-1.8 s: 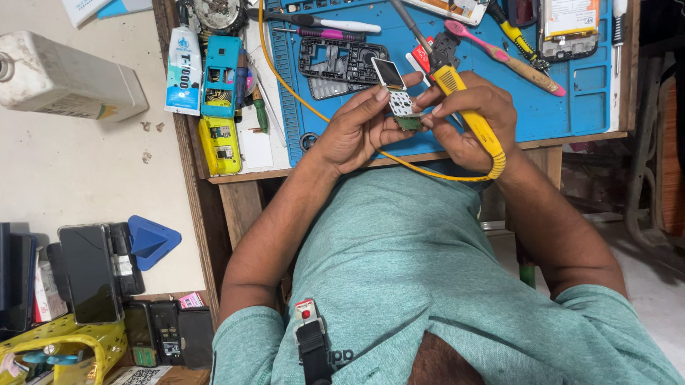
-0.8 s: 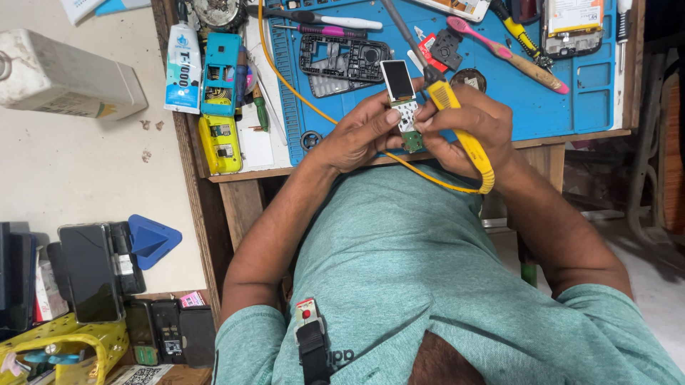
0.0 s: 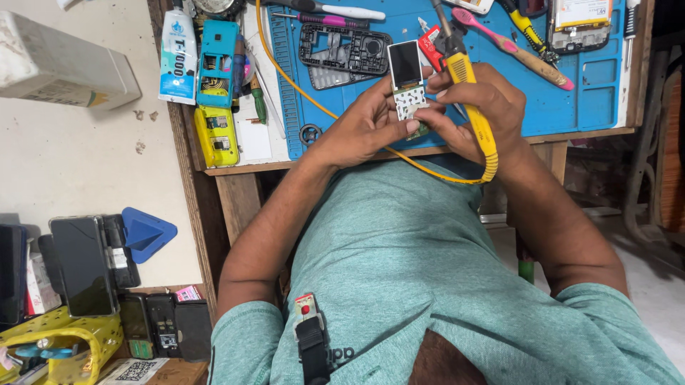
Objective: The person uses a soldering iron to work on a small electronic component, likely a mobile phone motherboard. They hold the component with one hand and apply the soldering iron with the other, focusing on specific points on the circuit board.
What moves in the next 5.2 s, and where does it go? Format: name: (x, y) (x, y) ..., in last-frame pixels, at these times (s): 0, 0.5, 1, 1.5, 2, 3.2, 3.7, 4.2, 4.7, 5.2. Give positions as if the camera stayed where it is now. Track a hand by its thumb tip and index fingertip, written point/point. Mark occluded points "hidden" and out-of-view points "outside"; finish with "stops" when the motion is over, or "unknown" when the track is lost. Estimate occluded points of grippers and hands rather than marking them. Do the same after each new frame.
yellow soldering iron: (461, 71) (469, 72) (500, 60) (510, 53) (504, 49) (489, 106) (487, 83) (487, 91) (467, 89) (455, 91)
phone circuit board with screen: (409, 91) (402, 86) (386, 80) (392, 77) (385, 69) stops
metal tweezers: (427, 69) (427, 69) (427, 69) (427, 69) (427, 69) (416, 79) (408, 82) (383, 98) (377, 101) (373, 101)
black plastic phone frame: (344, 49) (344, 49) (344, 49) (346, 45) (342, 27) stops
left hand: (415, 127)/(426, 77) (402, 110)/(412, 65) (381, 102)/(390, 60) (379, 99)/(384, 59) (379, 88)/(381, 51) (375, 80)/(374, 69) (369, 77)/(372, 68) (370, 80)/(361, 76) (369, 80)/(363, 75) (374, 77)/(370, 66)
right hand: (415, 116)/(442, 91) (427, 105)/(450, 93) (450, 93)/(480, 81) (461, 85)/(489, 73) (461, 80)/(480, 69) (453, 128)/(467, 123) (461, 114)/(466, 96) (449, 119)/(466, 110) (437, 123)/(450, 111) (425, 126)/(437, 110)

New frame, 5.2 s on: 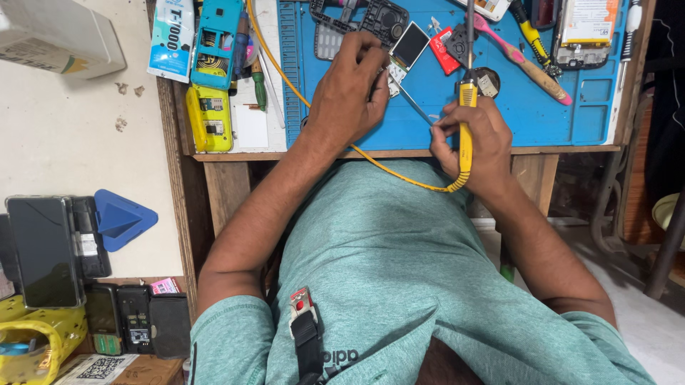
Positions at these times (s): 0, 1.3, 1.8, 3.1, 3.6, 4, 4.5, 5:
yellow soldering iron: (468, 95) (433, 78) (455, 70) (431, 81) (427, 79) (426, 70) (423, 75) (435, 76)
metal tweezers: (409, 98) (399, 82) (413, 74) (405, 88) stops
left hand: (386, 73)/(384, 61) (382, 88)/(373, 78) (380, 83)/(370, 76) (381, 97)/(381, 79) (387, 114)/(384, 88) stops
right hand: (433, 128)/(448, 113) (416, 118)/(420, 99) (435, 109)/(439, 93) (423, 112)/(423, 105) (420, 114)/(419, 103) (418, 108)/(417, 94) (415, 107)/(416, 96) (418, 112)/(423, 101)

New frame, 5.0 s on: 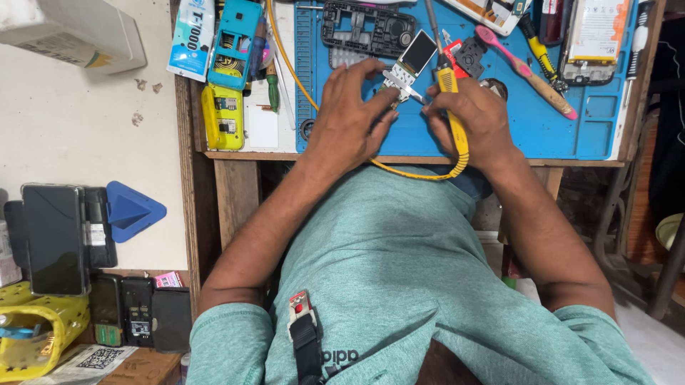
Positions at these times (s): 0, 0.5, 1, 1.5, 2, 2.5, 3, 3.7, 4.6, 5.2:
yellow soldering iron: (447, 81) (455, 102) (457, 108) (478, 102) (463, 109) (466, 106) (471, 91) (484, 85) (496, 87) (455, 138)
small black solder wire spool: (307, 129) (311, 130) (314, 130) (300, 135) (371, 139) (377, 132) (388, 139) (390, 132) hidden hidden
left hand: (395, 117)/(395, 92) (334, 134)/(355, 108) (335, 141)/(312, 107) (314, 141)/(307, 122) (381, 143)/(384, 126) (396, 144)/(399, 125) (406, 145)/(408, 133) (416, 133)/(417, 132) (403, 114)/(403, 122) (383, 121)/(377, 117)
right hand: (428, 115)/(435, 104) (419, 130)/(439, 120) (418, 132)/(438, 125) (437, 127)/(461, 119) (416, 150)/(451, 127) (419, 145)/(453, 126) (430, 130)/(462, 116) (443, 124)/(478, 108) (460, 122)/(488, 108) (444, 149)/(466, 133)

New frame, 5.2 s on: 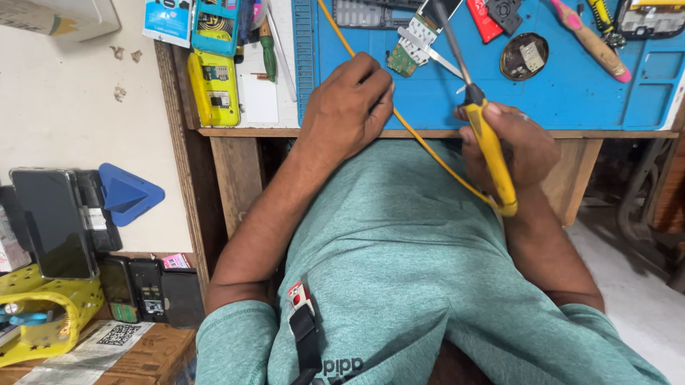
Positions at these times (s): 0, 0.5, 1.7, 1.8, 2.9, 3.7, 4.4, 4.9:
yellow soldering iron: (478, 115) (491, 139) (488, 115) (485, 120) (475, 124) (468, 121) stops
right hand: (463, 128)/(493, 110) (473, 154)/(502, 128) (469, 117)/(492, 102) (465, 125)/(492, 104) (463, 129)/(478, 107) (454, 127)/(471, 108) stops

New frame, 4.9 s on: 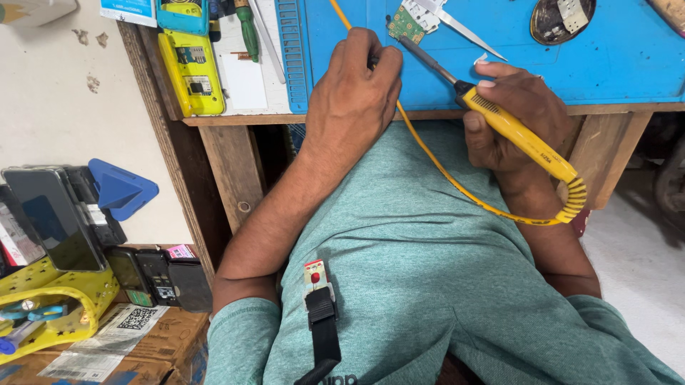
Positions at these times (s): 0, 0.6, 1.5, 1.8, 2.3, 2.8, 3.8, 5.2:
yellow soldering iron: (482, 102) (493, 103) (485, 102) (483, 101) (483, 101) (480, 105) (497, 107) (479, 104)
right hand: (463, 109)/(484, 85) (474, 110)/(497, 86) (466, 109)/(489, 82) (463, 109)/(488, 84) (467, 106)/(490, 83) (463, 107)/(484, 87) (480, 111)/(503, 86) (459, 107)/(482, 84)

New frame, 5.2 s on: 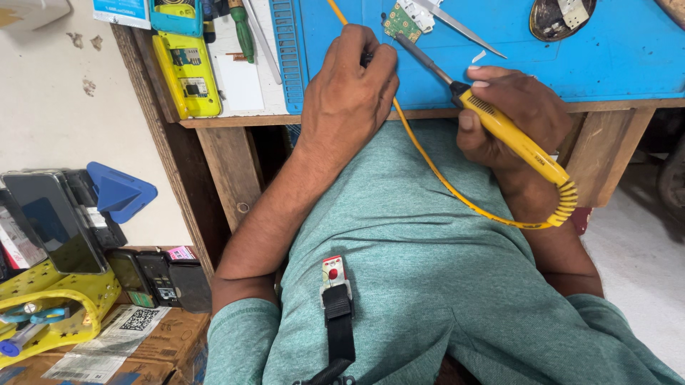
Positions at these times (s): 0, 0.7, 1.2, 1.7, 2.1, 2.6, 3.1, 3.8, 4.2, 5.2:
yellow soldering iron: (477, 103) (497, 101) (492, 102) (480, 103) (480, 103) (478, 111) (487, 112) (476, 112) (475, 112) (481, 109)
right hand: (457, 106)/(480, 83) (478, 107)/(504, 84) (475, 108)/(499, 85) (463, 108)/(488, 87) (460, 108)/(485, 87) (459, 116)/(481, 96) (469, 122)/(498, 93) (461, 119)/(483, 92) (458, 121)/(482, 90) (464, 116)/(487, 84)

